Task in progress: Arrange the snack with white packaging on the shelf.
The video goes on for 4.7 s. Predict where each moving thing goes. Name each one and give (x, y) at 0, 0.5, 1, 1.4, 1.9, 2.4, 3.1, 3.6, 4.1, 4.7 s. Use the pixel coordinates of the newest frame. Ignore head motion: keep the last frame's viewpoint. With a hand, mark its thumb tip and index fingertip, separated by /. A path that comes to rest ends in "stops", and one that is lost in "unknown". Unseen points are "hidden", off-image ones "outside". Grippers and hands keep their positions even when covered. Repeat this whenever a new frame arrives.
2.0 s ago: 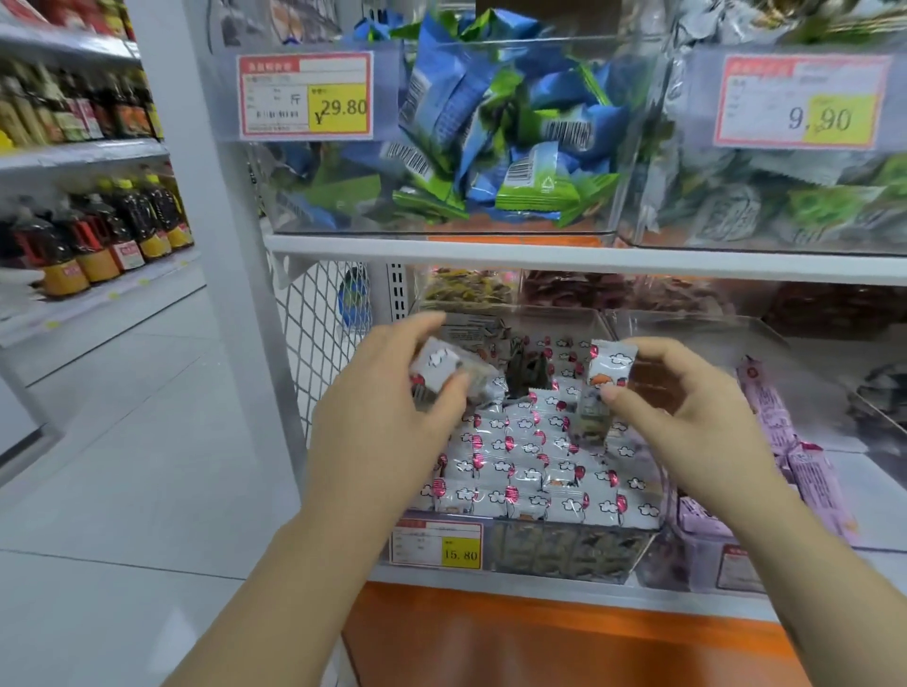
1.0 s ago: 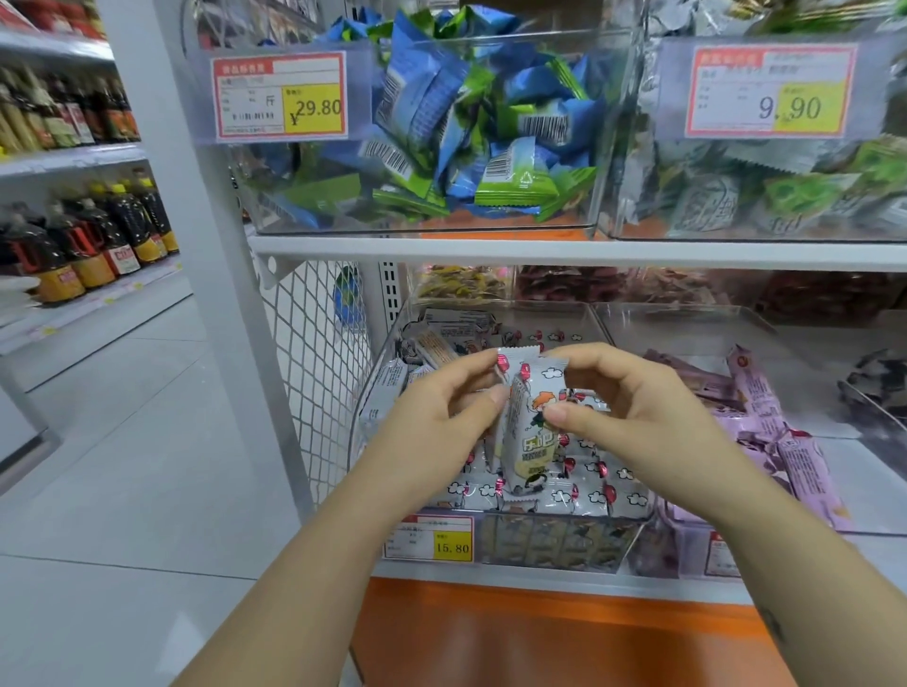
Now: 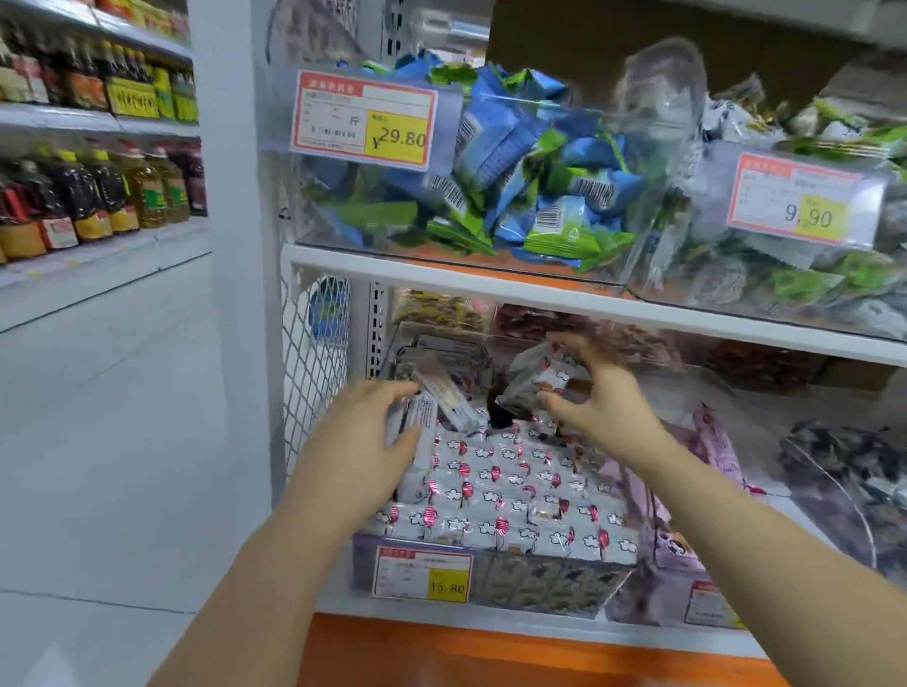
white cartoon snack packet: (527, 374) (514, 403) (513, 413) hidden hidden hidden hidden hidden hidden hidden
white cartoon snack packet: (543, 384) (522, 407) (518, 419) hidden hidden hidden hidden hidden hidden hidden
white cartoon snack packet: (445, 394) (445, 394) (445, 394) (445, 394) (445, 394) (445, 394) (490, 388) (530, 411) (528, 363) (524, 391)
left hand: (421, 417)/(423, 371) (421, 412)/(429, 370) (426, 412)/(440, 379) (427, 415)/(442, 384) (426, 413)/(438, 381) (418, 408)/(431, 384) (448, 391)/(434, 310) (536, 420)/(529, 347) (517, 354)/(509, 328) (540, 399)/(526, 400)
right hand: (538, 391)/(542, 333) (516, 423)/(493, 381) (516, 417)/(495, 387) (472, 404)/(472, 399) (514, 397)/(504, 407) (484, 387)/(485, 391) (512, 394)/(488, 392) (539, 440)/(524, 404) (605, 429)/(595, 396) (606, 429)/(597, 397)

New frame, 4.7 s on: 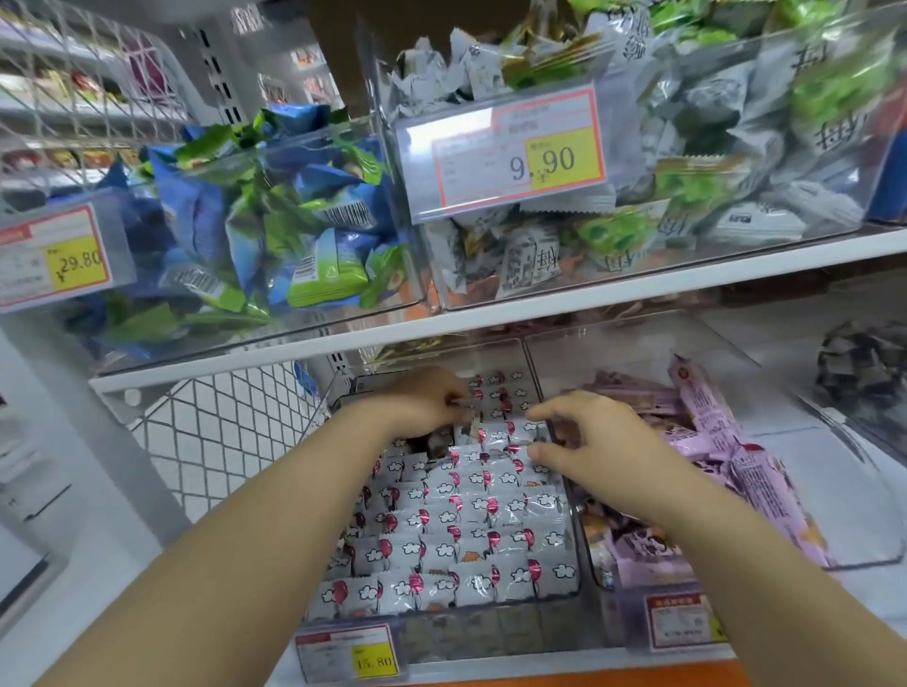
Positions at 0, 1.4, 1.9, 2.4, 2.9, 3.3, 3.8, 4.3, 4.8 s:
white cartoon snack packet: hidden (409, 402) (411, 396) (496, 436) (494, 425) stops
white cartoon snack packet: hidden hidden hidden (524, 429) (522, 409) (522, 409) (522, 409) hidden hidden
white cartoon snack packet: hidden hidden hidden hidden hidden (409, 391) (401, 371) (508, 426) (474, 441)
left hand: (475, 415)/(468, 417) (406, 438)/(405, 375) (411, 419)/(412, 360) (463, 421)/(533, 395) (442, 395)/(454, 377) (408, 409)/(402, 369) (411, 365)/(403, 372) (519, 384)/(516, 392) (280, 471)/(289, 444)
right hand: (523, 439)/(517, 401) (519, 440)/(512, 404) (522, 440)/(515, 405) (531, 430)/(527, 401) (532, 428)/(527, 400) (536, 423)/(531, 398) (533, 422)/(528, 398) (539, 400)/(527, 389) (462, 417)/(450, 396)

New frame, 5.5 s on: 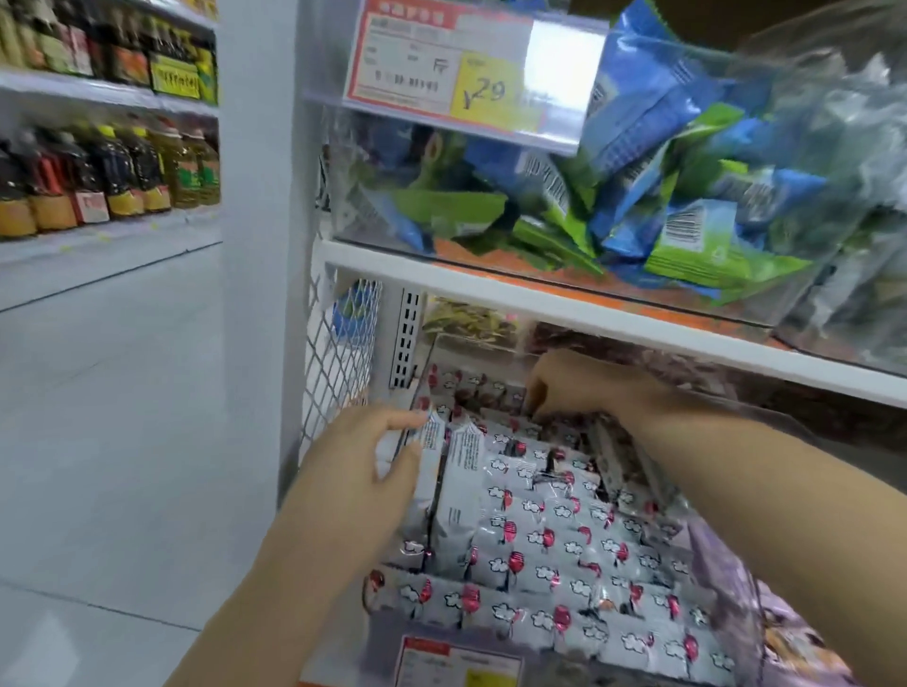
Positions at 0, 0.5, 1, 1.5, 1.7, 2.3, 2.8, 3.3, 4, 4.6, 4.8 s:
white cartoon snack packet: hidden hidden hidden hidden hidden hidden hidden hidden (527, 392) (585, 509) (585, 509)
white cartoon snack packet: (459, 493) (459, 493) (459, 493) (459, 493) (459, 493) (459, 493) (475, 492) (483, 492) (472, 493) (459, 471) (462, 473)
left hand: (418, 435)/(435, 409) (422, 440)/(441, 420) (424, 444)/(447, 428) (421, 443)/(442, 427) (422, 440)/(442, 425) (421, 435)/(447, 425) (499, 503)/(492, 405) (504, 507)/(512, 427) (502, 540)/(484, 494) (500, 491)/(482, 444) (514, 500)/(493, 445)
right hand: (529, 419)/(523, 410) (531, 412)/(533, 420) (477, 360)/(487, 397) (453, 403)/(458, 408) (449, 425)/(459, 416) (455, 420)/(441, 413) (466, 404)/(460, 420) (496, 421)/(485, 421) (535, 380)/(526, 372) (588, 482)/(570, 457) (524, 408)/(509, 394)

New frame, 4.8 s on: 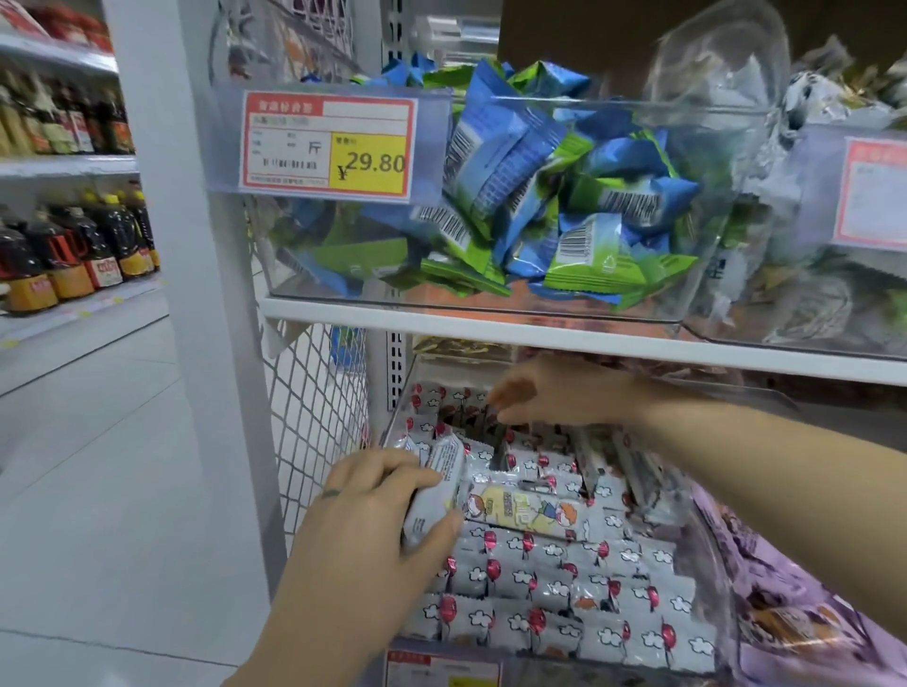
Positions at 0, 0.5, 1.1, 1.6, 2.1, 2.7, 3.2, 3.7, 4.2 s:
white cartoon snack packet: hidden hidden (594, 478) (622, 510) stops
white cartoon snack packet: hidden hidden hidden hidden hidden (555, 387) (541, 502) (565, 509) (565, 509)
white cartoon snack packet: (435, 487) (434, 481) (435, 487) (438, 487) (436, 480) (437, 487) (433, 502) (430, 517) (430, 517)
left hand: (474, 508)/(457, 458) (467, 511)/(453, 467) (476, 510)/(451, 454) (467, 502)/(453, 453) (460, 514)/(456, 450) (477, 515)/(450, 459) (484, 482)/(487, 442) (521, 449)/(508, 455) (499, 470)/(473, 487)
right hand: (495, 417)/(483, 404) (500, 422)/(510, 425) (667, 494)/(679, 492) (539, 423)/(519, 423) (498, 416)/(466, 427) (573, 403)/(564, 361) (507, 493)/(521, 480) (504, 435)/(483, 423) (491, 462)/(467, 443)

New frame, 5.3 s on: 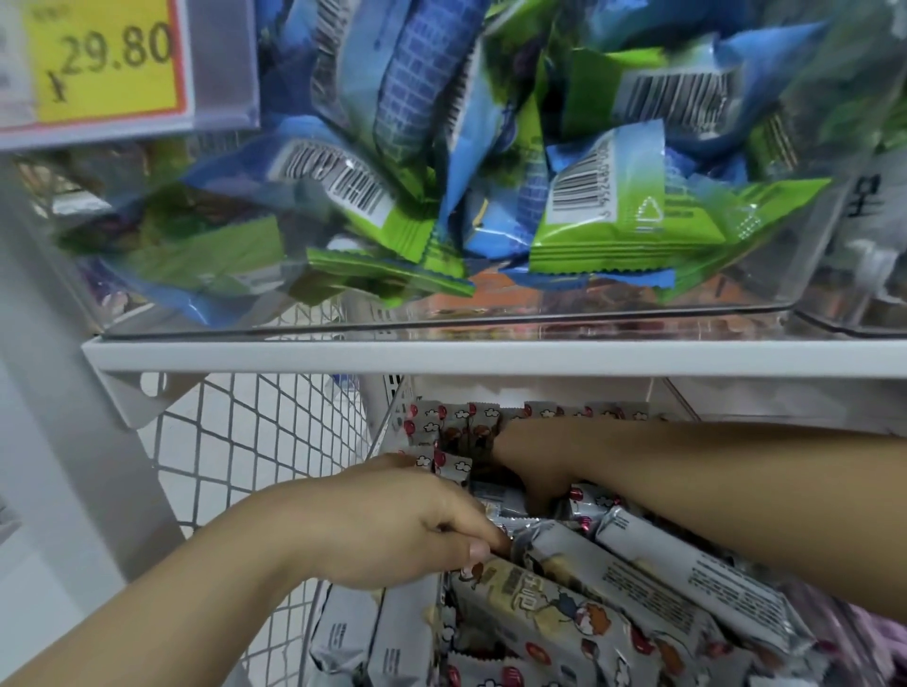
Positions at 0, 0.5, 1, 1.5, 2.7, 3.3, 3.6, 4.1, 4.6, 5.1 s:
white cartoon snack packet: hidden (501, 443) (549, 437) (521, 425) (524, 469) (522, 458) (530, 438) (510, 426) (505, 419) (509, 491)
left hand: (500, 547)/(518, 558) (510, 547)/(532, 539) (485, 509)/(509, 503) (509, 452)/(511, 392) (477, 493)/(493, 490) (478, 488)/(482, 491) (481, 448)/(463, 464) (474, 461)/(469, 472) (464, 442)/(468, 455) (484, 470)/(488, 475)
right hand: (523, 507)/(512, 479) (499, 442)/(494, 415) (538, 399)/(571, 429) (529, 436)/(527, 433) (490, 413)/(531, 426) (502, 391)/(543, 418) (508, 386)/(542, 400) (521, 423)/(540, 406) (519, 430)/(515, 422) (503, 492)/(509, 477)

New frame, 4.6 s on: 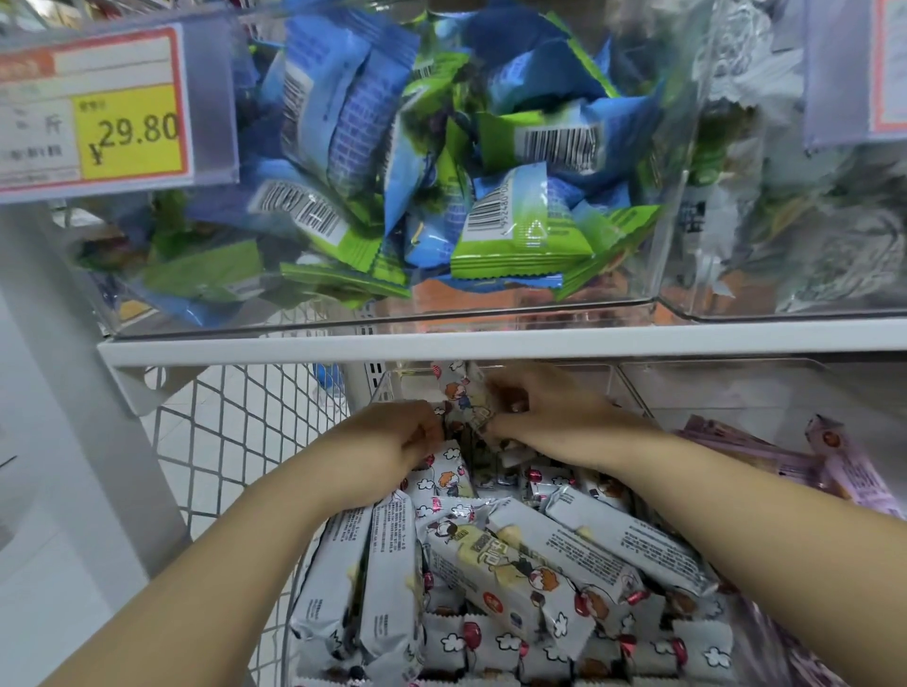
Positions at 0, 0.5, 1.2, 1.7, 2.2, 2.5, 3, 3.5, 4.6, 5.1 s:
white cartoon snack packet: (506, 581) (506, 581) (506, 581) (506, 581) (506, 581) (506, 581) (506, 581) (495, 568) (564, 521) (588, 572)
white cartoon snack packet: (628, 541) (628, 541) (623, 539) (618, 534) (535, 415) (528, 445) (518, 455) hidden hidden hidden
white cartoon snack packet: (564, 552) (564, 552) (564, 552) (564, 552) (564, 552) (564, 552) (564, 552) (562, 559) (621, 575) (623, 581)
white cartoon snack packet: (472, 411) (477, 477) hidden hidden hidden hidden hidden hidden hidden hidden
left hand: (436, 434)/(438, 444) (455, 459)/(459, 463) (482, 466)/(476, 467) (486, 466)/(481, 468) (477, 462)/(475, 467) (479, 464)/(472, 469) (481, 461)/(483, 464) (463, 507)/(486, 489) (616, 547)/(586, 450) (595, 560)/(634, 477)
right hand: (484, 420)/(481, 414) (472, 477)/(478, 465) (584, 524)/(558, 496) (666, 613)/(629, 532) (538, 398)/(541, 344) (520, 443)/(516, 407) (507, 438)/(494, 438) (575, 594)/(548, 508) (638, 552)/(639, 518) (608, 571)/(603, 542)

